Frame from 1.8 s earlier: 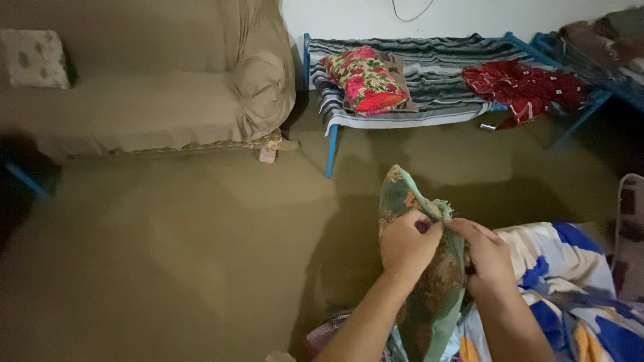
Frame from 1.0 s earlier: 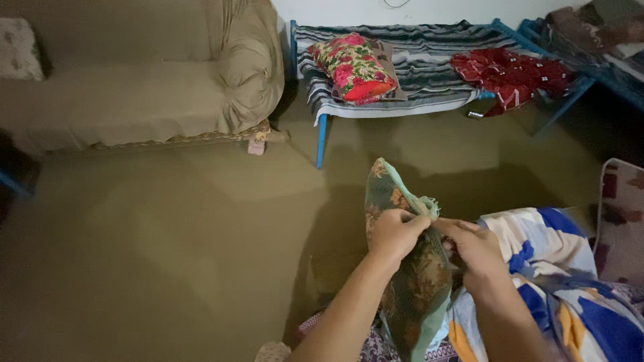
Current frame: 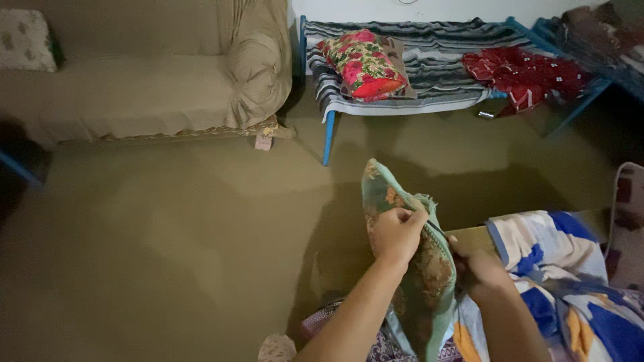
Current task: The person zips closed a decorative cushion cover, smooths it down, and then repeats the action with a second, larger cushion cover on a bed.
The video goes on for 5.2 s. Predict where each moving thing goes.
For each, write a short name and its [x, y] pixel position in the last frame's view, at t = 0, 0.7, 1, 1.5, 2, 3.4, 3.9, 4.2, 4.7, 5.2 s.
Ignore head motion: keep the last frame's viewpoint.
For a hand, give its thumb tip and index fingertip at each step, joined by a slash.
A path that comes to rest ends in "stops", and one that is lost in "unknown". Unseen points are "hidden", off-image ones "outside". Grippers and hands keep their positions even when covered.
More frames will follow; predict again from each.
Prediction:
green floral cushion: [415, 261] [418, 263] [442, 274] [436, 273] [445, 283] [520, 325] [508, 341] [514, 341] [515, 347] [507, 338]
left hand: [424, 213]/[418, 228] [415, 215]/[404, 212] [443, 234]/[449, 232] [442, 245]/[449, 243] [458, 254]/[457, 255] [535, 301]/[539, 287] [525, 302]/[530, 299] [518, 306]/[530, 303] [519, 309]/[527, 307] [499, 294]/[501, 292]
right hand: [451, 236]/[443, 240] [458, 243]/[459, 254] [455, 231]/[459, 244] [467, 239]/[474, 249] [479, 249]/[484, 262] [555, 281]/[552, 296] [547, 297]/[558, 319] [570, 312]/[585, 335] [591, 331]/[598, 346] [601, 324]/[609, 348]

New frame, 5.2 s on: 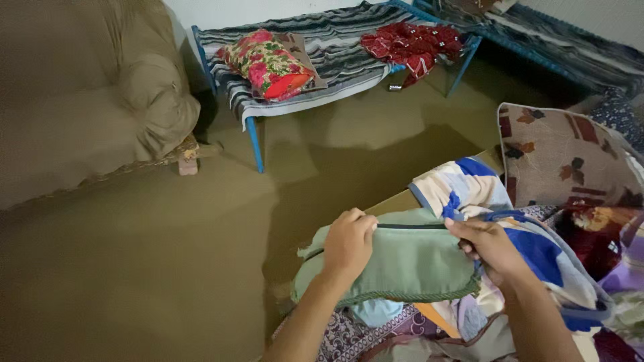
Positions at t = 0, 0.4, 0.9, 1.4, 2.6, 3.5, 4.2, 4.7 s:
green floral cushion: [390, 259] [388, 245] [388, 243] [381, 246] [358, 238] [356, 242] stops
left hand: [372, 226]/[374, 225] [407, 227]/[407, 212] [402, 221]/[407, 210] [400, 215]/[402, 205] [375, 207]/[376, 200] [376, 210]/[377, 205] stops
right hand: [449, 224]/[459, 239] [426, 207]/[425, 215] [420, 212]/[425, 212] [425, 202]/[431, 200] [411, 212]/[408, 209] [413, 220]/[412, 212] [416, 222]/[416, 224] [417, 219]/[415, 219]

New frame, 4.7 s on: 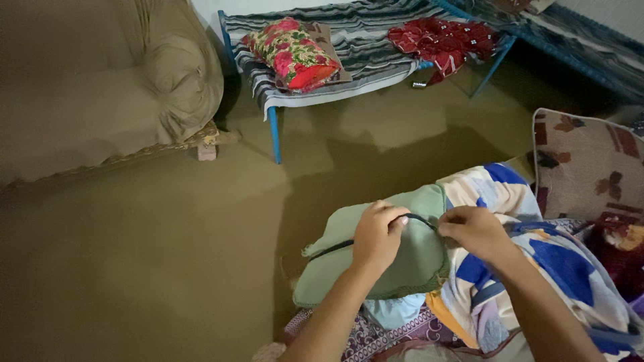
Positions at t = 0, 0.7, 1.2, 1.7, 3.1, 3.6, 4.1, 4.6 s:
green floral cushion: [377, 249] [380, 244] [379, 242] [362, 240] [429, 221] [413, 230] [415, 221] [413, 226]
left hand: [404, 219]/[405, 212] [402, 219]/[405, 213] [399, 214]/[400, 209] [405, 205]/[415, 203] [409, 140]/[391, 154] [400, 182]/[397, 179] [411, 196]/[408, 193] [401, 210]/[394, 210]
right hand: [443, 229]/[441, 228] [448, 219]/[443, 218] [448, 225]/[439, 218] [427, 259]/[419, 200] [449, 201]/[450, 189] [434, 242]/[430, 225] [447, 205]/[436, 213] [450, 211]/[444, 217]

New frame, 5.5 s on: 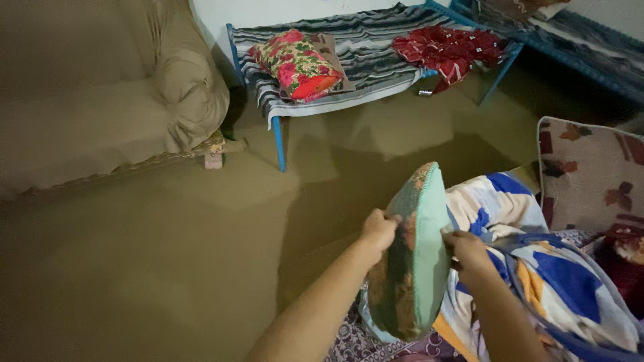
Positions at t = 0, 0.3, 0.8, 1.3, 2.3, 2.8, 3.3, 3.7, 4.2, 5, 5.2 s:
green floral cushion: [411, 253] [407, 257] [413, 281] [439, 259] [359, 200] [263, 151] [179, 147] [133, 166] [78, 138] [37, 114] outside
left hand: [399, 215]/[390, 217] [382, 216]/[378, 219] [430, 220]/[428, 200] [439, 191]/[420, 169] [374, 144]/[362, 142] [218, 90]/[230, 97] [161, 119]/[140, 85] [98, 125]/[104, 104] [43, 93]/[44, 79] outside outside
right hand: [444, 231]/[440, 238] [447, 235]/[441, 238] [440, 212]/[435, 214] [515, 193]/[496, 191] [377, 136]/[374, 119] [294, 107]/[299, 102] [180, 112]/[186, 106] [123, 115]/[127, 108] [106, 103]/[114, 99] [20, 70]/[32, 74] outside

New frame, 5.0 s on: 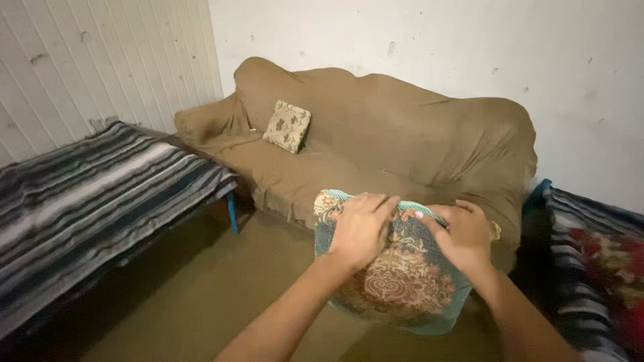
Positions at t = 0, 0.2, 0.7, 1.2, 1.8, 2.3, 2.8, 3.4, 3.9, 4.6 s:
green floral cushion: [399, 261] [379, 235] [349, 208] [354, 187] [364, 154] [355, 143] [352, 138] [363, 128] [367, 127] [362, 139]
left hand: [383, 218]/[393, 198] [371, 208]/[381, 180] [331, 171]/[342, 154] [342, 150]/[349, 139] [353, 126]/[360, 119] [351, 125]/[361, 109] [349, 121]/[356, 105] [365, 118]/[371, 99] [371, 128]/[373, 107] [362, 130]/[366, 119]
right hand: [418, 216]/[420, 217] [399, 197]/[404, 193] [371, 174]/[379, 174] [377, 156]/[382, 156] [380, 128]/[385, 126] [372, 120]/[376, 118] [368, 121]/[373, 124] [377, 114]/[382, 117] [379, 114]/[381, 117] [375, 128]/[378, 132]

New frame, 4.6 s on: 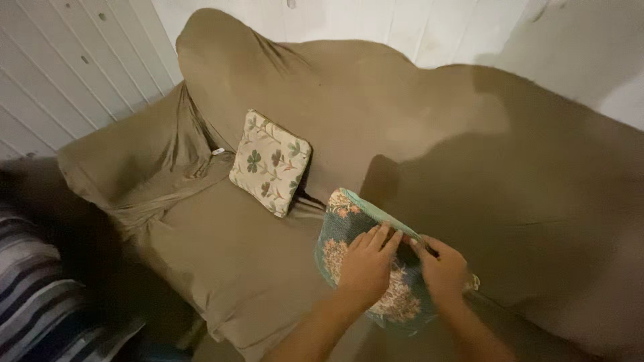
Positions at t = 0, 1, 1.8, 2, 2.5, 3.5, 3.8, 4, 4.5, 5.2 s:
green floral cushion: [382, 263] [389, 240] [385, 244] [387, 243] [368, 233] [368, 233] [368, 233] [368, 233] [368, 233] hidden
left hand: [385, 259]/[396, 231] [396, 259]/[402, 233] [392, 259]/[396, 232] [395, 258]/[396, 235] [410, 248]/[396, 230] [331, 231]/[313, 216] [296, 236]/[275, 220] [249, 245]/[228, 228] [109, 297]/[88, 286] outside
right hand: [414, 241]/[420, 238] [422, 223]/[427, 218] [423, 216]/[426, 209] [408, 245]/[400, 232] [402, 247]/[406, 214] [342, 226]/[350, 200] [306, 230]/[317, 203] [265, 239]/[272, 210] [142, 283]/[150, 251] outside

